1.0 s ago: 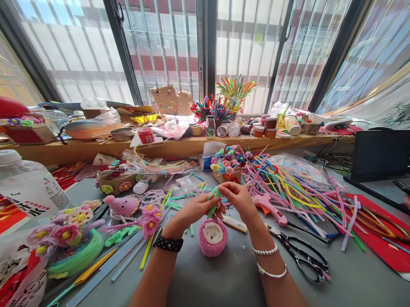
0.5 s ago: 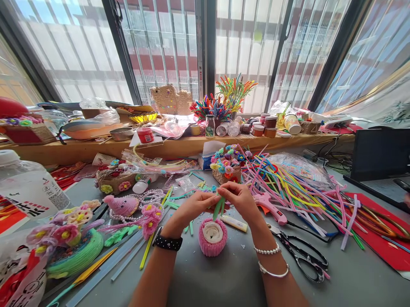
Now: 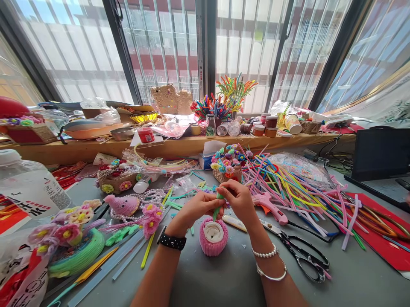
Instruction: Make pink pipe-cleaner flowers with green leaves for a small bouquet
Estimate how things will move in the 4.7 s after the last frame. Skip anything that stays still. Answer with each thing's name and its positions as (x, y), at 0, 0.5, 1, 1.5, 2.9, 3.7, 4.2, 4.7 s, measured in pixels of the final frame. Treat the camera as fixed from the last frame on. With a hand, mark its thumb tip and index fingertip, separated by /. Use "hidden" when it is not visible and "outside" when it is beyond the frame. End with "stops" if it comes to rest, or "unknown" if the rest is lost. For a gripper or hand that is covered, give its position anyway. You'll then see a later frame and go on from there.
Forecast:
green pipe-cleaner leaf: (218, 203) (221, 193) (222, 186) (218, 185) (226, 183) (224, 185) (223, 188) (225, 184)
left hand: (225, 202)/(224, 213) (225, 195)/(216, 207) (218, 188)/(220, 184) (214, 187)/(216, 189) (213, 188)/(214, 188) (214, 184)/(213, 186) (215, 185)/(213, 189) (214, 188)/(221, 182)
right hand: (219, 189)/(219, 193) (224, 183)/(227, 195) (227, 181)/(226, 192) (219, 190)/(215, 179) (231, 179)/(231, 183) (226, 183)/(225, 186) (229, 184)/(228, 187) (231, 180)/(229, 183)

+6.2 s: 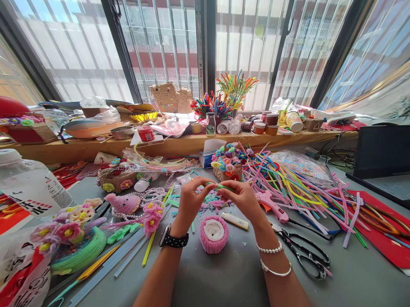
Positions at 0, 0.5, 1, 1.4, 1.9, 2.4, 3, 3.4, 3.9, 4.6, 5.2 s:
green pipe-cleaner leaf: (216, 185) (218, 181) (217, 179) (216, 180) (218, 179) (219, 191) (221, 207) (215, 198) (216, 185) (212, 178) (215, 178)
left hand: (216, 186)/(216, 187) (217, 186)/(218, 185) (216, 186)/(215, 187) (215, 186)/(215, 187) (219, 188)/(218, 191) (218, 192)/(220, 193) (224, 202)/(219, 209) (217, 188)/(214, 200) (216, 182)/(213, 192) (213, 180)/(213, 192) (217, 188)/(217, 195)
right hand: (220, 192)/(216, 188) (223, 186)/(218, 186) (222, 184)/(217, 183) (223, 184)/(218, 183) (224, 183)/(220, 181) (223, 189)/(218, 191) (225, 207)/(225, 218) (221, 199)/(217, 205) (220, 190)/(215, 194) (221, 186)/(216, 181) (221, 185)/(217, 186)

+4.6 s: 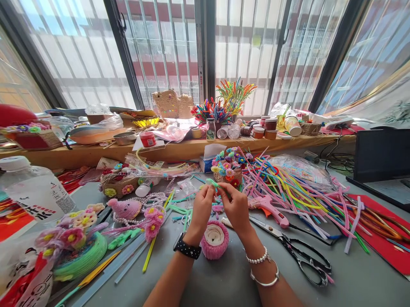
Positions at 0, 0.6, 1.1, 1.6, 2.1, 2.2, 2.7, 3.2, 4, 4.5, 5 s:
green pipe-cleaner leaf: (212, 182) (215, 183) (210, 188) (211, 192) (222, 188) (222, 189) (219, 191) (220, 190) (217, 192) stops
left hand: (213, 185)/(213, 197) (217, 193)/(217, 200) (215, 190)/(212, 187) (215, 193)/(212, 196) (217, 190)/(215, 195) (215, 189)/(214, 198) (217, 190)/(214, 200) (219, 194)/(220, 197) (211, 192)/(211, 196) (213, 197)/(213, 194) (209, 192)/(208, 196)
right hand: (221, 190)/(216, 186) (221, 190)/(217, 190) (216, 195)/(212, 196) (216, 195)/(214, 197) (223, 186)/(222, 194) (223, 187)/(221, 194) (223, 187)/(220, 195) (225, 186)/(222, 193) (220, 192)/(222, 198) (222, 192)/(219, 192) (221, 195)/(222, 203)

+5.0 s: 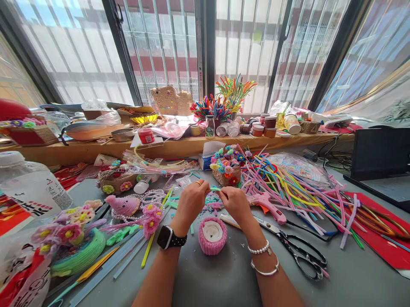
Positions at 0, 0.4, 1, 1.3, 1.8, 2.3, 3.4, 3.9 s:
green pipe-cleaner leaf: (216, 189) (215, 189) (217, 188) (216, 189) (217, 188) (218, 189) (226, 193) (228, 195)
left hand: (208, 189)/(207, 193) (209, 192)/(210, 191) (212, 191)/(211, 193) (210, 195)/(212, 197) (208, 192)/(211, 193) (216, 193)/(218, 189) (224, 195)/(220, 210) (224, 196)/(217, 211)
right hand: (220, 192)/(221, 200) (221, 189)/(220, 194) (222, 188)/(220, 192) (222, 188)/(219, 191) (223, 188)/(220, 188) (223, 183)/(225, 195) (229, 181)/(232, 196) (232, 182)/(233, 197)

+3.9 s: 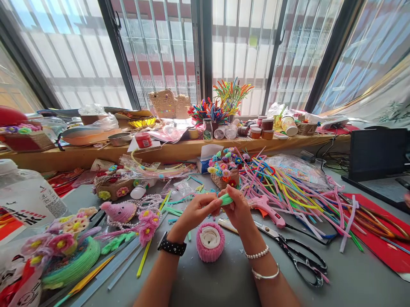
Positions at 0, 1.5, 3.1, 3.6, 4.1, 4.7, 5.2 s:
green pipe-cleaner leaf: (225, 200) (214, 191) (140, 181) (178, 196) (184, 183) stops
left hand: (221, 201)/(215, 217) (209, 192)/(210, 197) (156, 179)/(153, 182) (186, 195)/(182, 204) (186, 187)/(186, 197) (189, 186)/(188, 190) (190, 186)/(187, 192)
right hand: (229, 186)/(230, 202) (220, 188)/(218, 199) (218, 189)/(218, 204) (225, 189)/(220, 190) (297, 181)/(294, 181) (295, 189)/(296, 190) (291, 177)/(295, 184)

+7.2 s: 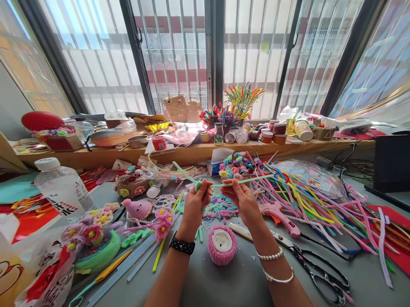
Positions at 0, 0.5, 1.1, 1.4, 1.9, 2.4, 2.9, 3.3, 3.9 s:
green pipe-cleaner leaf: (198, 185) (195, 187) (195, 188) (197, 188) (211, 196) (214, 198) (221, 207) stops
long light green pipe cleaner: (221, 185) (223, 203) (216, 189) (210, 195) (220, 215) (221, 217) (235, 197) (237, 193) (241, 184)
left hand: (205, 181)/(210, 184) (206, 182)/(209, 183) (208, 182)/(211, 182) (210, 183)/(212, 180) (225, 192)/(225, 202) (231, 197)/(227, 211) (231, 208)/(231, 221) (229, 206)/(232, 217) (226, 203)/(229, 211)
right hand: (233, 181)/(226, 183) (239, 181)/(232, 183) (221, 191)/(213, 196) (215, 198)/(211, 206) (227, 188)/(221, 187) (228, 188)/(225, 191) (244, 180)/(241, 180) (244, 181)/(242, 181) (232, 185)/(230, 196)

